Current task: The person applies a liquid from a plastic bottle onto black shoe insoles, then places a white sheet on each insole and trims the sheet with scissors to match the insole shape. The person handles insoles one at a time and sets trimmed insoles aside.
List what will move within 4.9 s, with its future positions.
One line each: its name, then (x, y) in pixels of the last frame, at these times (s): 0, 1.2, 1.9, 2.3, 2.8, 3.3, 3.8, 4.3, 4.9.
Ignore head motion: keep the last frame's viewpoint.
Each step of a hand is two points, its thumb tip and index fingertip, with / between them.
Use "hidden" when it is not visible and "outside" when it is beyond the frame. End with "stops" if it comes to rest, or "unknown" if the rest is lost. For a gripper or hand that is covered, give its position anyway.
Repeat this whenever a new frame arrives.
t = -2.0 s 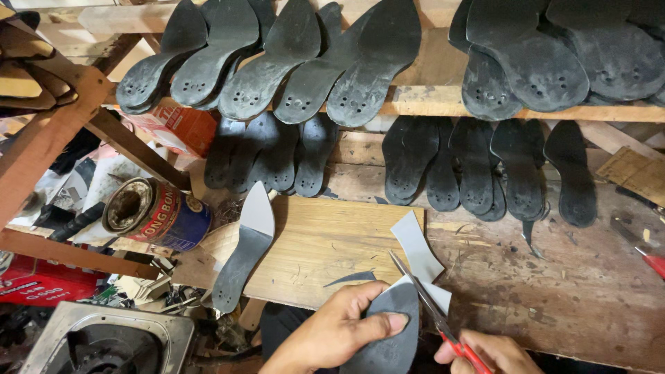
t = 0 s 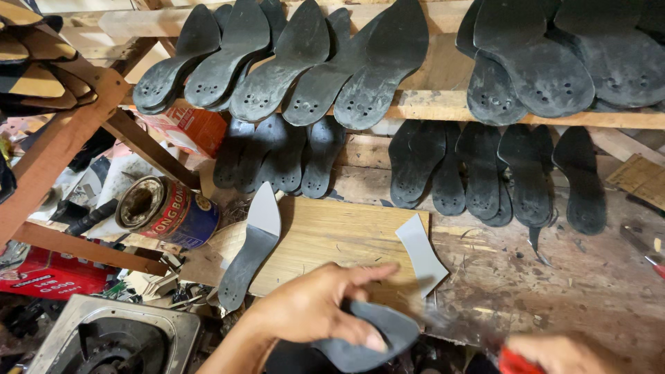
black insole with white toe covering: (369, 338) (410, 303) (337, 272) (257, 237) (249, 229) (243, 231) stops
white sheet offcut with thin tail: hidden hidden (410, 276) (412, 278) (410, 278) (414, 286) (411, 289) (416, 283) (439, 271)
left hand: (370, 347)/(390, 269) (391, 279)/(400, 294) (319, 236)/(329, 244) (254, 229)/(239, 217) (252, 258)/(236, 240) (326, 251)/(314, 232) (316, 247)/(308, 232) (330, 237)/(316, 212) (338, 235)/(327, 208)

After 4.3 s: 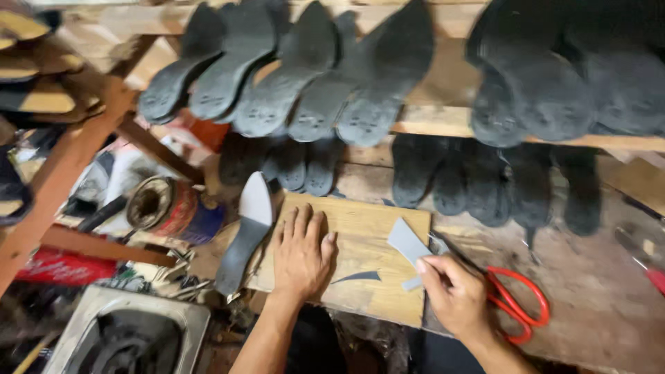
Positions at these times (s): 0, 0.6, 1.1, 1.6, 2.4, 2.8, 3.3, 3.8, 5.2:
white sheet offcut with thin tail: (415, 283) (437, 273) (437, 273) (437, 273) (437, 273) (437, 273) (437, 273) hidden hidden
long white sheet: hidden outside outside (489, 355) (427, 309) outside outside (489, 299) (409, 279)
left hand: (333, 235)/(319, 211) (340, 232)/(330, 205) (342, 231)/(331, 206) (385, 263)/(399, 258) (306, 222)/(307, 217) (290, 332)/(293, 324) (290, 347)/(299, 339) (321, 255)/(321, 255) (320, 242)/(322, 238)
right hand: (421, 266)/(423, 263) outside outside outside/(545, 364) outside outside outside (595, 293)/(609, 269) (336, 168)/(308, 160)

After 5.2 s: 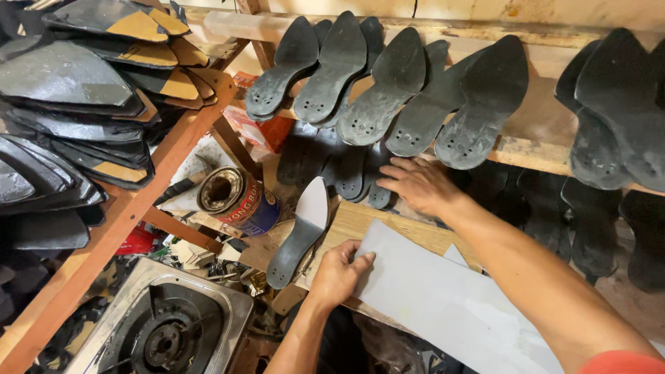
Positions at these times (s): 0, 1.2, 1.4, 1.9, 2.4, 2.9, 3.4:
long white sheet: (457, 306) (474, 340) stops
plain black insole: (382, 179) (409, 236) (408, 232) stops
left hand: (371, 255)/(371, 251) (359, 272)/(373, 262) (357, 276)/(372, 265) (357, 279)/(373, 268) (357, 281)/(374, 271) stops
right hand: (396, 186)/(370, 175) (433, 214)/(430, 202) (431, 210)/(428, 198) (428, 208)/(426, 196) (428, 207)/(428, 190) (426, 207)/(428, 187) (427, 207)/(434, 189)

